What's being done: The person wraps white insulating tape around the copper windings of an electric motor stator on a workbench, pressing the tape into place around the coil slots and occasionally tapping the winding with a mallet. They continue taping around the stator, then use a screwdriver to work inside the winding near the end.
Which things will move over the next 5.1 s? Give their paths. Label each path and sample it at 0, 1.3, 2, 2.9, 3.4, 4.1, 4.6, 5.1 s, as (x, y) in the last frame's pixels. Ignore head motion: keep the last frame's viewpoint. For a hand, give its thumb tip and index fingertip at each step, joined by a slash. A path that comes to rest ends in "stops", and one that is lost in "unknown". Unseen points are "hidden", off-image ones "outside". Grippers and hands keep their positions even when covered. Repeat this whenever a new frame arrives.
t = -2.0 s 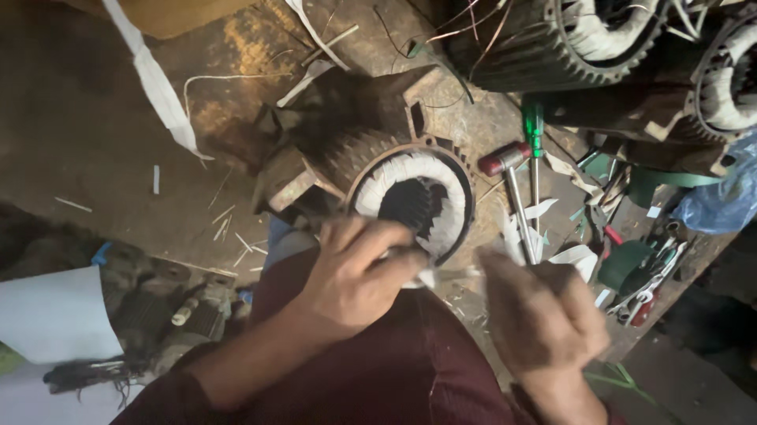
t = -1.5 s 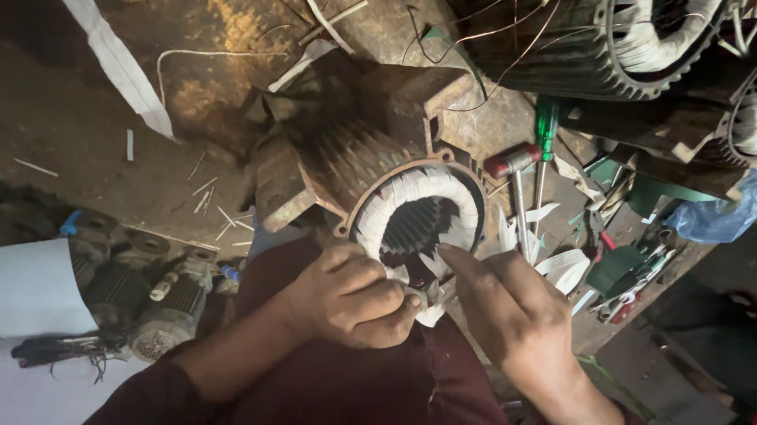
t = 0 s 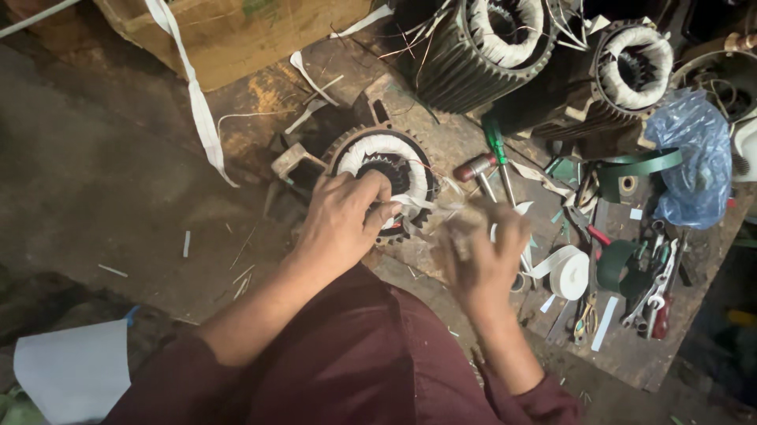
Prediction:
red-headed mallet with metal handle: (487, 191) (487, 191) (487, 191) (521, 293) (469, 215) (480, 164) (422, 209) (504, 181)
white insulating tape strip: (414, 205) (419, 279) (411, 293) (361, 273) (357, 275) (353, 280) (355, 280) (356, 274)
left hand: (397, 206)/(383, 197) (380, 234)/(384, 212) (401, 269)/(396, 262) (335, 224)/(357, 239) (342, 228)/(357, 249) (341, 236)/(352, 255) (338, 238)/(353, 259) (336, 236)/(354, 250)
right hand: (437, 233)/(451, 229) (430, 286)/(429, 285) (421, 348)/(427, 346) (492, 275)/(484, 240) (497, 264)/(462, 224) (459, 210)/(451, 165) (433, 235)/(420, 200) (488, 221)/(502, 180)

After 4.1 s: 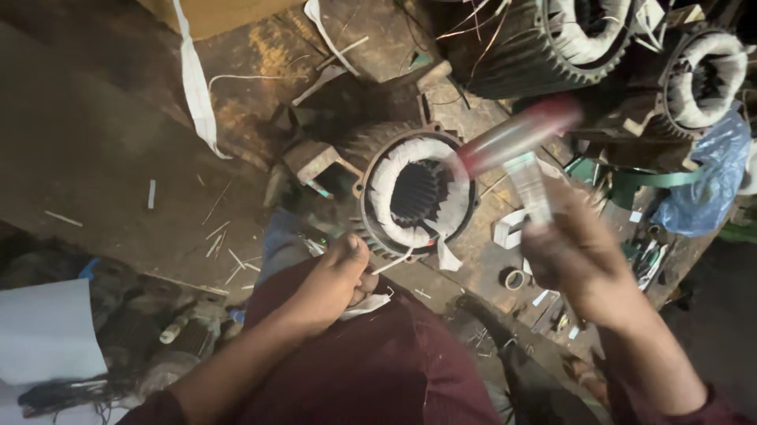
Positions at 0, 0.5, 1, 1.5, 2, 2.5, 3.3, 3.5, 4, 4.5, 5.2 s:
finned motor stator with teal-marked feet: (400, 183) (400, 183) (400, 183) (400, 183) (414, 205) (444, 210) (446, 205) (430, 197) (422, 190) stops
red-headed mallet with metal handle: (529, 177) (452, 215) (538, 188) (504, 166) (507, 188) stops
white insulating tape strip: (373, 289) (374, 290) (376, 283) (377, 266) (379, 257) (401, 257) (407, 254) (381, 265) (381, 239) (395, 245) (441, 206)
left hand: (359, 237)/(369, 257) (357, 241)/(368, 261) (354, 237)/(370, 251) (351, 220)/(340, 206) (360, 227)/(335, 186) (414, 279)/(395, 279) (432, 266)/(454, 259) (428, 257)/(428, 252) (425, 229)/(431, 223) (440, 255)/(460, 255) (437, 198)/(446, 183)
right hand: (515, 243)/(511, 187) (478, 262)/(467, 221) (524, 237)/(547, 196) (513, 161)/(517, 133) (482, 156)/(446, 143) (507, 249)/(512, 221) (398, 291)/(404, 275) (382, 317)/(388, 299) (394, 320)/(405, 300) (417, 308)/(429, 293) (437, 268)/(450, 265)

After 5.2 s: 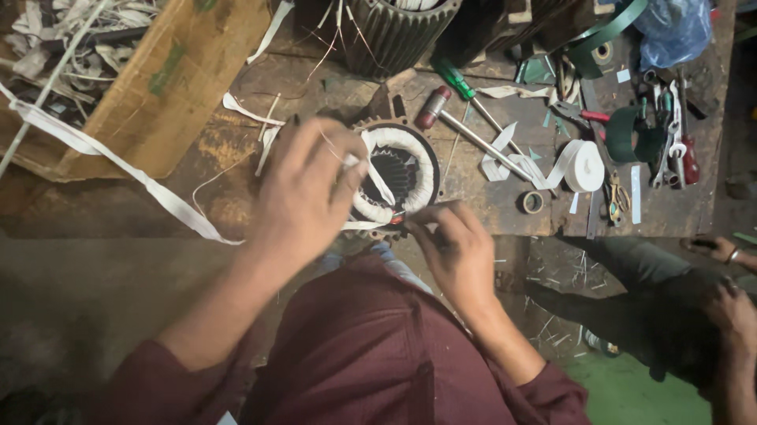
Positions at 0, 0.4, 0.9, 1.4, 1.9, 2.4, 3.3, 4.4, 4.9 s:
white insulating tape strip: (376, 175) (371, 166) (377, 181) (396, 209) (403, 220) (407, 221) (400, 175) (380, 207) (374, 254)
left hand: (357, 171)/(353, 157) (388, 218)/(395, 199) (377, 229)/(381, 211) (398, 240)/(390, 229) (389, 224)/(398, 207) (386, 226)/(402, 211) (375, 243)/(393, 231) (339, 238)/(343, 215) (356, 250)/(357, 242)
right hand: (413, 223)/(421, 215) (434, 239)/(443, 232) (405, 225)/(412, 217) (419, 227)/(418, 226) (419, 234)/(418, 242) (427, 225)/(417, 208) (398, 169)/(402, 155) (395, 214)/(396, 206) (395, 256)/(383, 256)

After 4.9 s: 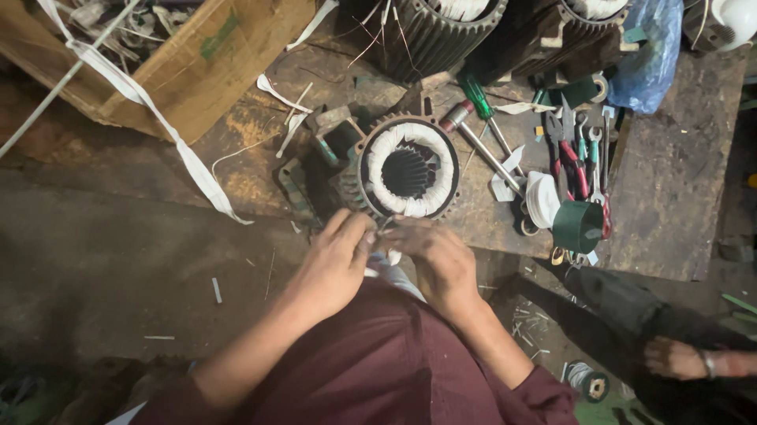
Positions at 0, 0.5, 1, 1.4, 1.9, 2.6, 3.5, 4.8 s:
white insulating tape strip: (386, 246) (393, 239) (391, 243) (354, 252) (409, 217) (446, 279) (413, 242) (428, 206)
left hand: (370, 238)/(371, 231) (371, 253)/(367, 248) (387, 233)/(387, 221) (384, 207)/(391, 207) (396, 224)/(394, 212) (411, 227)/(407, 220) (394, 264)/(409, 258) (406, 244)/(413, 229)
right hand: (407, 248)/(397, 245) (412, 240)/(403, 236) (394, 232)/(397, 217) (416, 251)/(403, 233) (435, 242)/(433, 241) (459, 292)/(461, 289) (461, 317)/(422, 301) (430, 240)/(435, 219)

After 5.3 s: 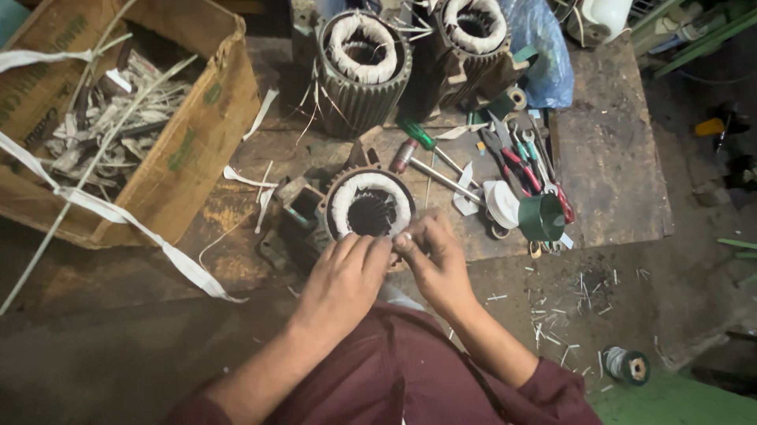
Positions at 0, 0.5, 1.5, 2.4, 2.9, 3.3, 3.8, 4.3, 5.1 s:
brass-handled scissors: (538, 247) (538, 247) (538, 247) (488, 260) (396, 244) (465, 251) (417, 247) (501, 249) (537, 208)
white insulating tape strip: (394, 246) (373, 257) (342, 285) (387, 260) (401, 262) (401, 235) (396, 234) (373, 249) (269, 283)
coiled dark green insulation strip: (541, 217) (541, 217) (566, 135) (542, 134) stops
left hand: (384, 264)/(385, 246) (347, 284)/(341, 281) (337, 303)/(329, 302) (384, 270)/(371, 271) (406, 285)/(401, 290) (406, 235)/(375, 218) (402, 241)/(389, 232) (394, 255)/(374, 246) (271, 294)/(263, 284)
right hand: (398, 241)/(407, 242) (413, 219)/(416, 210) (588, 171)/(606, 152) (489, 277)/(506, 257) (422, 272)/(431, 241) (475, 288)/(487, 259) (435, 285)/(448, 243) (504, 263)/(510, 252) (542, 218)/(545, 206)

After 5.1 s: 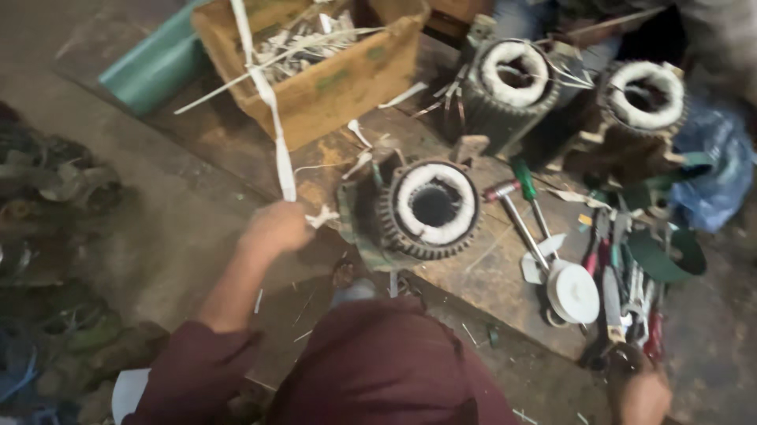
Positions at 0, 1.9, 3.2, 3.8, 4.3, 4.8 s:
finned motor stator with teal-marked feet: (426, 205) (425, 207) (510, 250) (511, 277) (511, 245) (511, 248)
brass-handled scissors: (615, 325) (608, 306) stops
green striped cloth: (367, 230) (367, 230) (367, 230) (390, 216) (393, 186) (393, 186)
right hand: (612, 335)/(625, 326) (464, 264)/(476, 258) (494, 325)/(511, 319) (523, 321)/(518, 314) (456, 337)/(447, 330) (559, 282)/(596, 270)

